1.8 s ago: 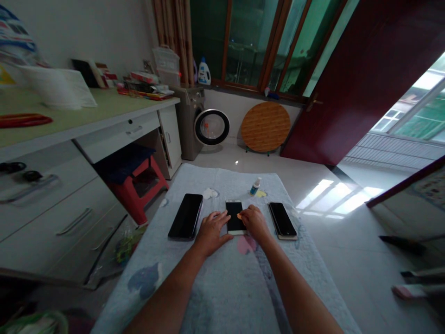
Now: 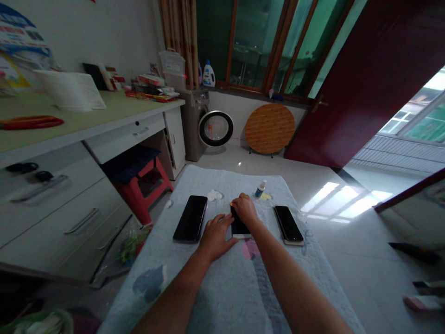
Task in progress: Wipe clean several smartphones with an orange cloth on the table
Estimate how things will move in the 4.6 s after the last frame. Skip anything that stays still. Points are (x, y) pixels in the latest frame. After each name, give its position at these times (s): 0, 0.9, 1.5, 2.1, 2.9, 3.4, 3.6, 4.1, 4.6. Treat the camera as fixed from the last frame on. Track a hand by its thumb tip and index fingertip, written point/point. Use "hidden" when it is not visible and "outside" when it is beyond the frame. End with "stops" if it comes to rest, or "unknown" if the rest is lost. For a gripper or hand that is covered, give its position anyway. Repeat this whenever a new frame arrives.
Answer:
orange cloth: (232, 205) (231, 218) (238, 205) (245, 230) (250, 237) (252, 236) (255, 235) (251, 237) (248, 235)
left hand: (236, 240)/(235, 219) (235, 239)/(231, 212) (236, 239)/(235, 217) (236, 239)/(235, 217) (240, 242)/(238, 223) (243, 244)/(241, 227) (245, 244)/(239, 227) (236, 233)/(236, 214) (241, 245)/(238, 226)
right hand: (234, 203)/(233, 205) (233, 217)/(230, 219) (240, 206)/(238, 208) (246, 230)/(243, 234) (250, 234)/(245, 232) (253, 231)/(250, 231) (255, 229)/(252, 227) (249, 231)/(247, 231) (248, 234)/(245, 232)

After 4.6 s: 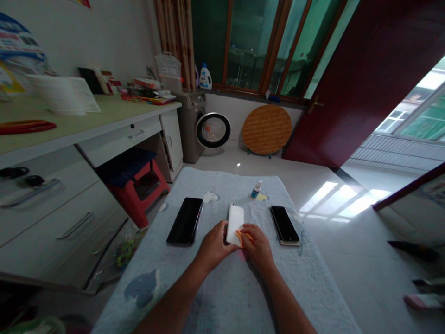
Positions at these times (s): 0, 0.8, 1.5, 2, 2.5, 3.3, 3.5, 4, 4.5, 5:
orange cloth: (243, 237) (237, 233) (229, 208) (232, 207) (237, 224) (240, 212) (238, 207) (240, 207) (242, 208) (245, 237)
right hand: (243, 235)/(239, 233) (240, 233)/(235, 234) (232, 206)/(230, 207) (234, 205)/(231, 208) (239, 224)/(236, 228) (242, 212)/(239, 216) (240, 206)/(238, 209) (225, 207)/(224, 208) (244, 208)/(242, 210) (248, 239)/(244, 239)

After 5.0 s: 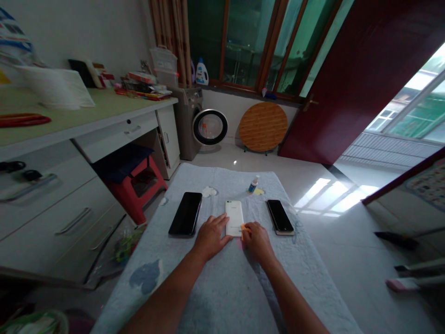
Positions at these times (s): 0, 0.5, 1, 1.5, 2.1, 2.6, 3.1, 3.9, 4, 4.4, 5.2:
orange cloth: (243, 228) (241, 215) (231, 199) hidden hidden (229, 201) (227, 226) (232, 235) (237, 236) (240, 225) (228, 200)
left hand: (230, 236)/(230, 219) (230, 237)/(231, 218) (229, 237)/(230, 218) (228, 236)/(223, 208) (228, 236)/(226, 211) (228, 236)/(225, 213) (227, 236)/(230, 216) (222, 235)/(231, 219) (222, 239)/(231, 218) (229, 237)/(231, 219) (229, 237)/(232, 220)
right hand: (246, 230)/(242, 230) (244, 215)/(242, 216) (233, 199)/(232, 200) (223, 207)/(222, 209) (227, 228)/(225, 232) (233, 202)/(230, 203) (231, 225)/(227, 228) (236, 235)/(232, 237) (242, 236)/(237, 237) (243, 225)/(239, 227) (230, 199)/(230, 201)

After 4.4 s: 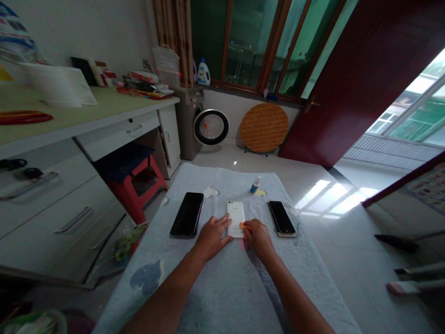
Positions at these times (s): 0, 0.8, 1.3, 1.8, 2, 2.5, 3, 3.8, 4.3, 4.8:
orange cloth: (242, 226) (230, 201) (230, 213) (231, 229) (231, 236) (237, 235) (244, 232) (237, 203) (230, 204) (228, 210)
left hand: (231, 238)/(233, 220) (231, 238)/(234, 221) (230, 236)/(225, 209) (228, 237)/(232, 220) stops
right hand: (245, 227)/(241, 228) (232, 200)/(232, 202) (224, 211)/(224, 213) (231, 236)/(226, 238) (233, 234)/(230, 237) (238, 235)/(236, 238) (247, 234)/(243, 234) (240, 203)/(237, 205) (231, 209)/(228, 208) (230, 215)/(227, 212)

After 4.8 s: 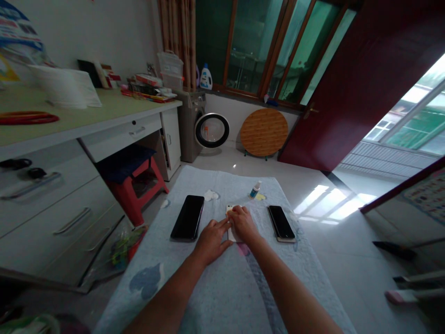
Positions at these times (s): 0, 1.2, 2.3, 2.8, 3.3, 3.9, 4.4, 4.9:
orange cloth: (229, 213) (236, 205) (244, 244) (229, 241) (232, 224) (229, 207) (227, 236) (239, 219)
left hand: (231, 242)/(235, 225) (231, 241)/(233, 229) (229, 239)/(233, 228) (221, 237)/(233, 226) (232, 242)/(230, 221) (230, 241)/(232, 225) (229, 238)/(229, 217) (230, 241)/(233, 225)
right hand: (231, 219)/(227, 216) (237, 206)/(235, 208) (247, 243)/(244, 248) (232, 239)/(230, 242) (233, 225)/(232, 227) (230, 208)/(228, 210) (229, 238)/(224, 239) (241, 219)/(236, 218)

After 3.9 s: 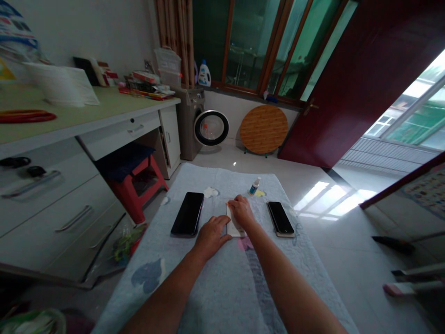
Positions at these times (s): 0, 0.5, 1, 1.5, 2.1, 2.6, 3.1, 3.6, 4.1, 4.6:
orange cloth: (228, 203) (226, 232) (239, 214) (246, 223) (256, 230) (258, 235) (267, 240) stops
right hand: (229, 204)/(227, 206) (228, 234)/(224, 234) (241, 215)/(235, 214) (248, 223)/(244, 226) (261, 229)/(259, 229) (264, 229)/(263, 230) (241, 226)/(240, 224) (243, 225)/(240, 219) (240, 225)/(243, 211) (243, 221)/(243, 208)

